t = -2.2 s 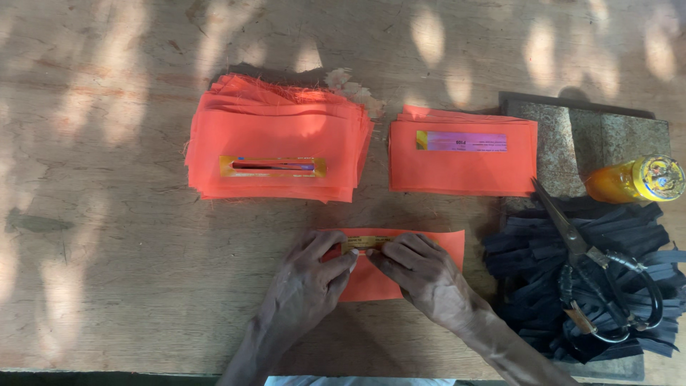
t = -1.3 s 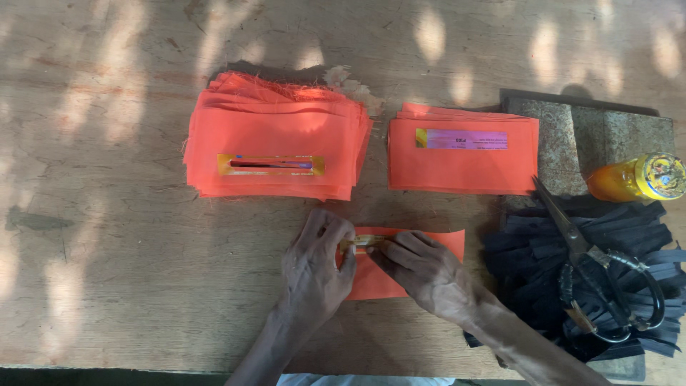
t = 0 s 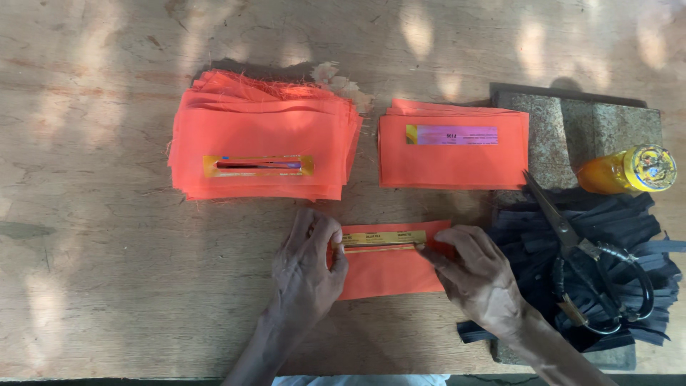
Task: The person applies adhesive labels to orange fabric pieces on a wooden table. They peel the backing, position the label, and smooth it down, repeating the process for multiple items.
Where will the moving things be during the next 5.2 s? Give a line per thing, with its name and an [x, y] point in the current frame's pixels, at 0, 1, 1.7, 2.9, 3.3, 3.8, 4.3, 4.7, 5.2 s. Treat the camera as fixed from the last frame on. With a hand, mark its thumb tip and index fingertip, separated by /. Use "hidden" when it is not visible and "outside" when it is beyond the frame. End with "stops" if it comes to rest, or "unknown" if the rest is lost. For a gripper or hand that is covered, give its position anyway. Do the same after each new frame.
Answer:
orange fabric piece with pale yellow label: [381, 261] [352, 233] [353, 222] [421, 214] [416, 209] [409, 221] [383, 228] stops
left hand: [337, 251]/[333, 238] [391, 277]/[379, 244] [386, 255]/[378, 236] [393, 265]/[378, 220] [396, 260]/[364, 206] [377, 260]/[350, 217] [323, 246]/[291, 201] [351, 256]/[355, 239] [350, 259]/[354, 249]
right hand: [436, 266]/[423, 248] [405, 275]/[407, 255] [405, 258]/[409, 239] [391, 244]/[401, 224] [398, 227]/[405, 211] [415, 224]/[424, 194] [445, 223]/[462, 199] [380, 262]/[377, 245] [379, 258]/[373, 248]

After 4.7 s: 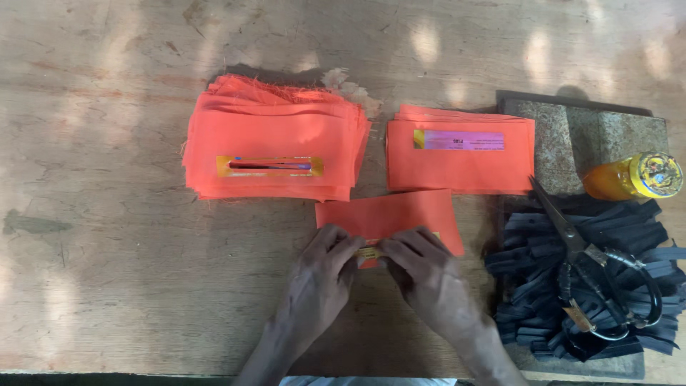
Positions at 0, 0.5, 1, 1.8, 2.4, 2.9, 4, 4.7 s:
orange fabric piece with pale yellow label: [388, 227] [387, 232] [388, 234] [390, 238] [390, 238] [390, 236] [390, 236] [385, 241]
left hand: [357, 258]/[361, 241] [356, 262]/[360, 252] [354, 267]/[360, 257] [346, 278]/[361, 266] [363, 256]/[353, 244] [353, 262]/[357, 253] [358, 272]/[382, 257] [323, 277]/[347, 259]
right hand: [386, 265]/[383, 248] [384, 262]/[379, 251] [390, 274]/[372, 252] [393, 284]/[377, 260] [395, 289]/[376, 265] [411, 280]/[395, 254] [436, 280]/[419, 253] [458, 270]/[461, 242]

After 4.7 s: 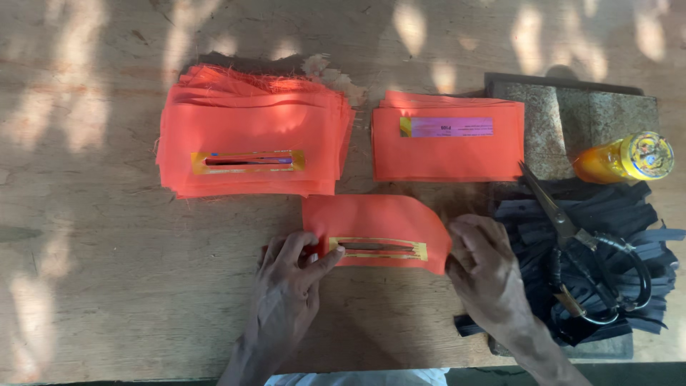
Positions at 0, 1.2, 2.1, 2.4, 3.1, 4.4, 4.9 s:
orange fabric piece with pale yellow label: [376, 233] [364, 201] [361, 199] [346, 198] [380, 212] [393, 215] [399, 212]
left hand: [314, 271]/[338, 252] [391, 244]/[379, 220] [386, 250]/[360, 202] [384, 245]/[370, 214] [360, 243]/[349, 221] [344, 231]/[331, 219] [346, 230]/[325, 208]
right hand: [450, 258]/[452, 231] [415, 244]/[431, 220] [415, 234]/[420, 218] [399, 249]/[403, 220] [443, 246]/[455, 201] [444, 256]/[453, 216] [452, 249]/[464, 207]

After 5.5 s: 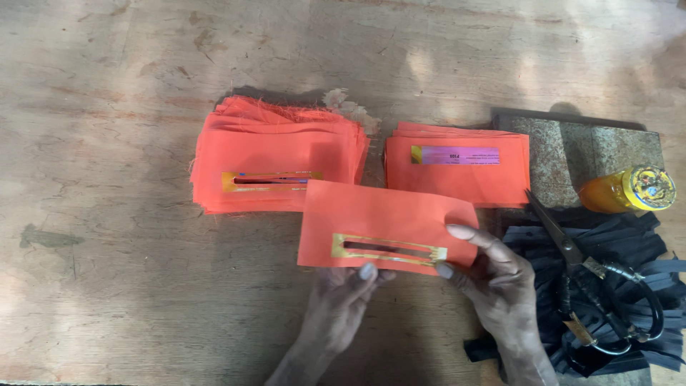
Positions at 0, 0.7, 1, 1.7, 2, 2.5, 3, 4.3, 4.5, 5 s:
orange fabric piece with pale yellow label: [388, 227] [338, 245] [333, 260] [335, 261] [330, 251] [335, 252] [335, 249] [397, 258] [364, 232] [276, 162]
left hand: [369, 267]/[358, 229] [383, 249]/[385, 246] [385, 251]/[390, 243] [370, 245]/[376, 234] [371, 255]/[376, 246] [386, 258]/[389, 250] [381, 253]/[383, 243] [349, 271]/[349, 265] [303, 244]/[303, 226] [284, 200]/[275, 160]
right hand: [442, 271]/[454, 229] [404, 260]/[423, 233] [400, 252]/[419, 227] [404, 249]/[421, 223] [420, 273]/[414, 211] [406, 261]/[419, 220] [406, 261]/[415, 219] [467, 279]/[461, 265] [437, 261]/[437, 240] [343, 188]/[340, 166]

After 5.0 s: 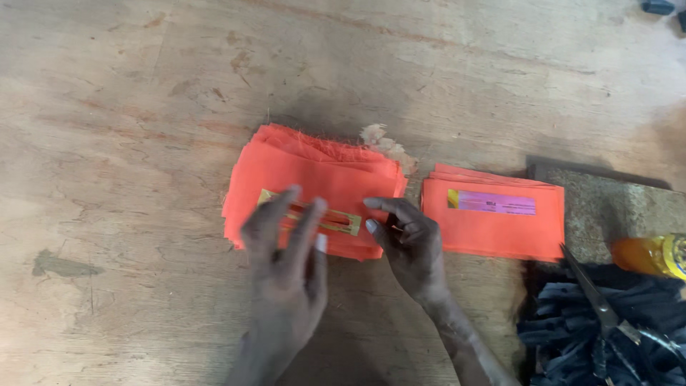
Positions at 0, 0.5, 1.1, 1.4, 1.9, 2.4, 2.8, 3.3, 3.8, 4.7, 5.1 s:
orange fabric piece with purple label: [492, 219] [492, 219] [491, 219] [492, 219] [490, 219] [481, 225] [570, 223] [449, 324] [428, 320] [408, 318] [405, 322]
left hand: [317, 239]/[315, 200] [352, 266]/[345, 212] [409, 294]/[413, 276] [403, 312]/[401, 292] [396, 319]/[398, 303] [411, 298]/[414, 266] [429, 298]/[430, 249] [394, 303]/[392, 272] [372, 312]/[373, 290] [354, 315]/[347, 282] [367, 313]/[367, 302]
right hand: [368, 222]/[368, 200] [423, 255]/[431, 213] [437, 236]/[440, 226] [436, 243]/[442, 235] [436, 245]/[441, 237] [435, 242]/[440, 234] [590, 258]/[579, 261] [397, 332]/[402, 321] [415, 323]/[416, 292] [398, 315]/[395, 298] [402, 321]/[386, 302]

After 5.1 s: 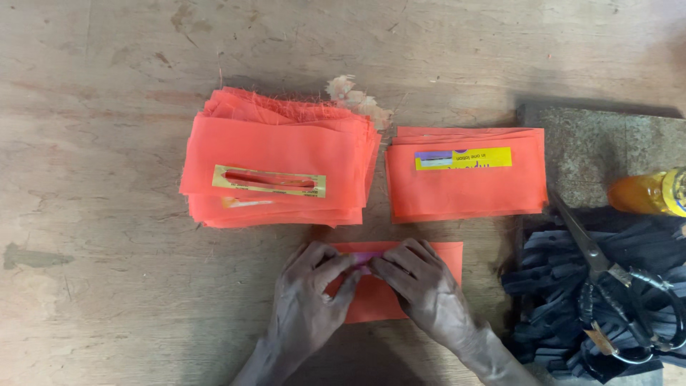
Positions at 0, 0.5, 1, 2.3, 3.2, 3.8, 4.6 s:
orange fabric piece with purple label: [388, 282] [388, 282] [390, 283] [381, 280] [380, 280] [376, 279] [399, 310]
left hand: [355, 274]/[354, 265] [358, 273]/[355, 268] [344, 288]/[357, 273] [337, 284]/[346, 267] [352, 314]/[372, 267] [334, 306]/[347, 265] [326, 293]/[345, 269]
right hand: [391, 279]/[373, 263] [399, 286]/[376, 267] [390, 296]/[374, 273] [379, 286]/[366, 266] [414, 298]/[392, 266] [440, 292]/[419, 268] [371, 312]/[378, 227]

